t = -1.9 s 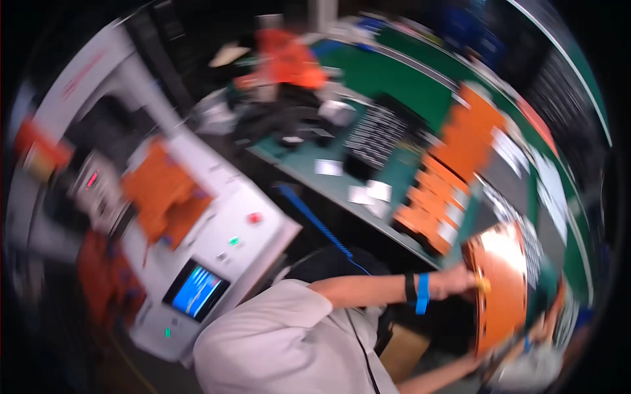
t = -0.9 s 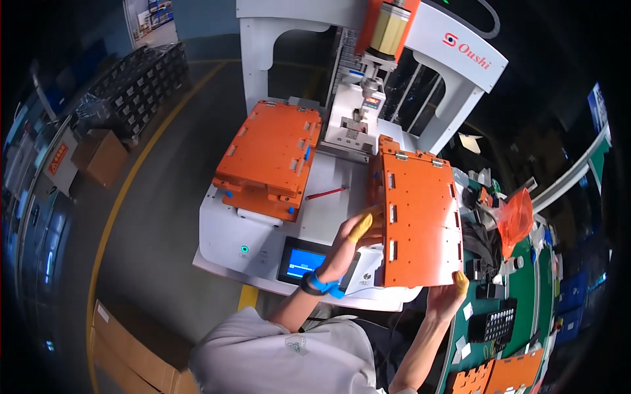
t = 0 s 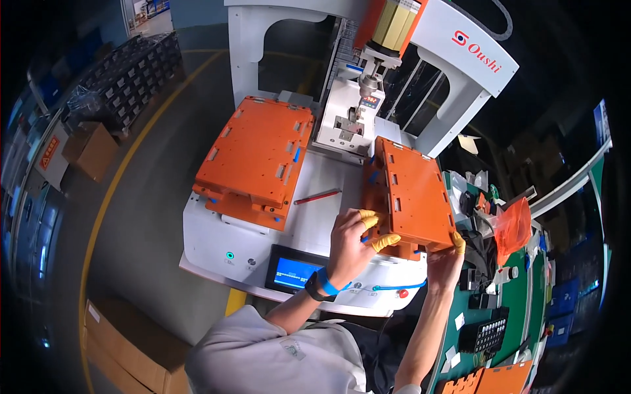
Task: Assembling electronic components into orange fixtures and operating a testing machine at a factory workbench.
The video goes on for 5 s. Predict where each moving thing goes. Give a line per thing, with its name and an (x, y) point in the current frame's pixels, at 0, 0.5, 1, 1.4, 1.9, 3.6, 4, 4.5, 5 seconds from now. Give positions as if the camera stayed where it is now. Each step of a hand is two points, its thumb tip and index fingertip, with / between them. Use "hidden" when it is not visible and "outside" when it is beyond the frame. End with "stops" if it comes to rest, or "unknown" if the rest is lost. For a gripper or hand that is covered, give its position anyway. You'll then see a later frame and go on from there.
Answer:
small white square circuit board: (459, 363) (459, 363) (459, 363) (459, 363) (459, 363) (459, 363) (459, 363) (448, 361) (445, 361)
left hand: (394, 237)/(379, 220) (400, 225)/(386, 209) (393, 239)/(363, 192) (390, 242)/(364, 194) (388, 235)/(355, 194) (415, 272)/(421, 247) (445, 344)/(458, 334) (441, 345)/(454, 337) (444, 344)/(457, 330)
right hand: (458, 234)/(448, 223) (459, 223)/(449, 215) (450, 230)/(451, 217) (451, 232)/(453, 218) (442, 246)/(456, 236) (354, 308)/(367, 298) (424, 365)/(429, 367) (426, 363)/(443, 355) (429, 364)/(441, 357)

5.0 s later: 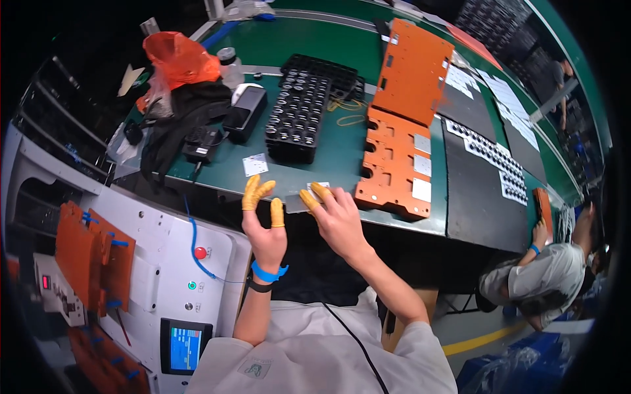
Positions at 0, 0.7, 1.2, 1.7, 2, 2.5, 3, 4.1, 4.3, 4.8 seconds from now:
small white square circuit board: (317, 190) (304, 160) (277, 198) (297, 209) (291, 216) (272, 223) (273, 221) (297, 229) (307, 232) (316, 222)
small white square circuit board: (308, 197) (300, 159) (260, 197) (287, 224) (274, 235) hidden hidden (261, 243) (274, 242) (298, 235)
small white square circuit board: hidden (305, 162) (269, 204) (300, 231) (293, 241) hidden hidden (283, 244) (291, 244) (298, 238)
small round black component: hidden hidden hidden hidden hidden hidden (311, 90) (305, 218) (313, 222) (319, 213)
left hand: (277, 200)/(258, 178) (273, 190)/(265, 172) (265, 195)/(293, 187) (272, 195)/(305, 195) (259, 204)/(311, 210) (263, 231)/(276, 201) (268, 238)/(272, 196) (322, 251)/(290, 198) (327, 256)/(301, 202) (325, 232)/(322, 216)
right hand: (317, 211)/(310, 194) (318, 172)/(316, 168) (288, 206)/(289, 198) (307, 200)/(308, 199) (296, 204)/(297, 200) (302, 91)/(314, 84) (298, 92)/(304, 89) (309, 228)/(301, 206) (318, 227)/(310, 207) (324, 240)/(325, 212)

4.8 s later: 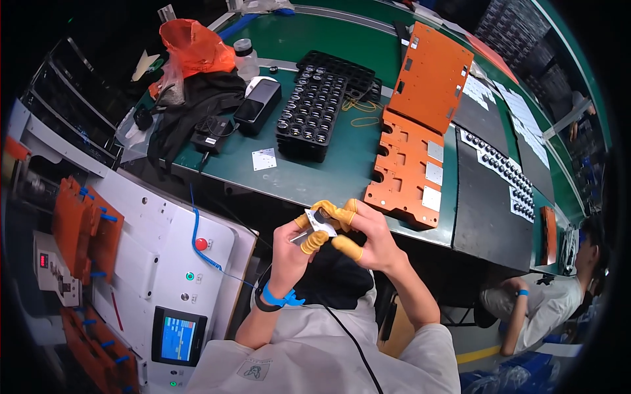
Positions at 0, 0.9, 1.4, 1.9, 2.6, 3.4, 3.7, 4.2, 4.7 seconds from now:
small white square circuit board: (320, 224) (370, 215) (377, 177) stops
small white square circuit board: (301, 236) (348, 214) hidden hidden (264, 221) (268, 229) (268, 237) (276, 245) (324, 225)
small white square circuit board: (301, 238) (331, 217) hidden hidden (283, 213) (277, 228) (274, 237) (278, 241) (319, 233)
small round black component: hidden hidden hidden hidden (324, 79) (306, 183) (307, 219) (306, 226) hidden
left hand: (328, 234)/(327, 218) (362, 211)/(356, 202) (371, 171)/(355, 173) (367, 180)/(360, 173) (292, 230)/(297, 190) (289, 229)/(293, 185) (305, 243)/(289, 189) (317, 250)/(296, 195) (327, 235)/(322, 193)
right hand: (327, 242)/(330, 214) (367, 235)/(373, 212) (389, 238)/(397, 216) (351, 195)/(353, 173) (314, 78)/(327, 76) (306, 187)/(308, 176) (313, 227)/(307, 210) (316, 236)/(310, 217) (332, 230)/(340, 217)

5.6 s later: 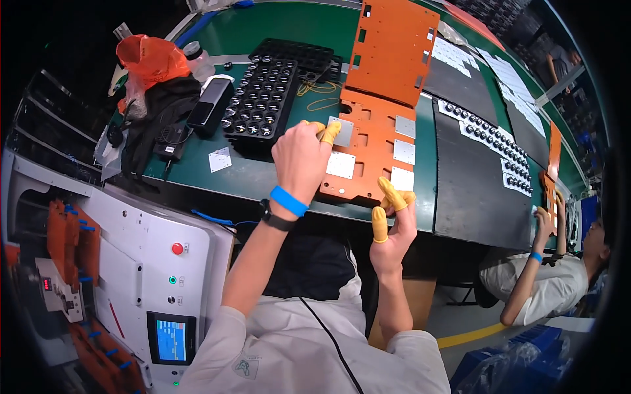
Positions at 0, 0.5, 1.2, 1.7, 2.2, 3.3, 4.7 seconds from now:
small white square circuit board: hidden hidden hidden (240, 257) (208, 249) (273, 258) (359, 188)
small round black component: hidden hidden hidden (280, 57) (227, 248) (283, 260) (353, 178)
left hand: (331, 130)/(318, 132) (328, 136)/(323, 138) (265, 240)/(268, 230) (228, 243)/(248, 230) (193, 264)/(206, 212) (269, 259)/(275, 226) (324, 156)/(362, 166)
right hand: (369, 206)/(383, 179) (342, 216)/(354, 189) (275, 63)/(283, 50) (273, 54)/(280, 47) (237, 256)/(221, 234) (285, 270)/(279, 251) (339, 195)/(350, 163)

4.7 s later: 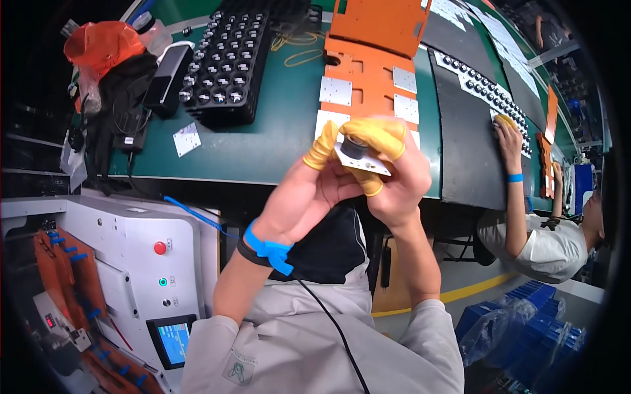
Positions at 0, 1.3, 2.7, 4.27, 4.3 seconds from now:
orange hinged fixture with white label: (373, 64) (373, 64) (380, 78) (375, 103) (374, 104)
small white square circuit board: (363, 160) (335, 67) (337, 66) hidden hidden
left hand: (315, 123)/(362, 131) (320, 68)/(311, 73) (336, 67)/(312, 79) (324, 68)/(315, 81) (323, 69)/(314, 80)
right hand: (338, 171)/(350, 129) (384, 153)/(394, 122) (437, 25)/(430, 21) (426, 111)/(421, 84) (426, 110)/(421, 82)

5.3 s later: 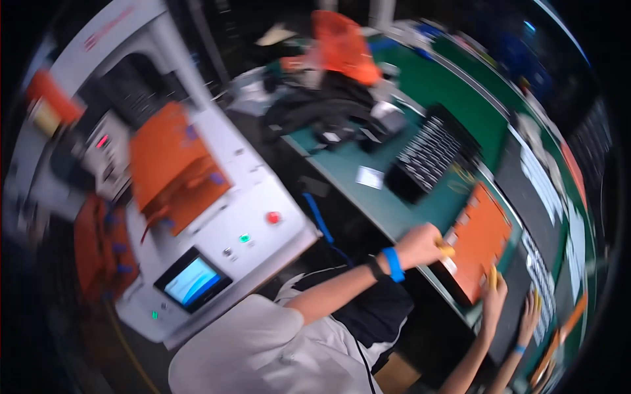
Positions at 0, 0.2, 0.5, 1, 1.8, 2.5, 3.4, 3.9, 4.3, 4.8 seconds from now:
orange hinged fixture: (170, 165) (170, 165) (170, 165) (170, 165) (157, 162) (130, 177) (64, 281) (66, 276) (63, 277) (69, 278)
orange hinged fixture with white label: (477, 241) (476, 237) (481, 243) (528, 221) (513, 113) (367, 69) (179, 153) (183, 152) (183, 152) (182, 157)
left hand: (447, 249)/(434, 251) (445, 251)/(432, 253) (458, 259)/(442, 260) (230, 214)/(224, 211) (195, 183)/(188, 186) (137, 218)/(134, 205) (107, 326)/(91, 316) (105, 324)/(89, 315) (103, 323)/(87, 318) (97, 326)/(86, 313)
right hand: (488, 271)/(484, 272) (493, 265)/(487, 260) (496, 269)/(487, 261) (507, 291)/(517, 273) (536, 172)/(544, 190) (421, 123)/(408, 98) (174, 142)/(172, 148) (182, 142)/(177, 149) (180, 141)/(176, 149) (178, 143)/(185, 142)

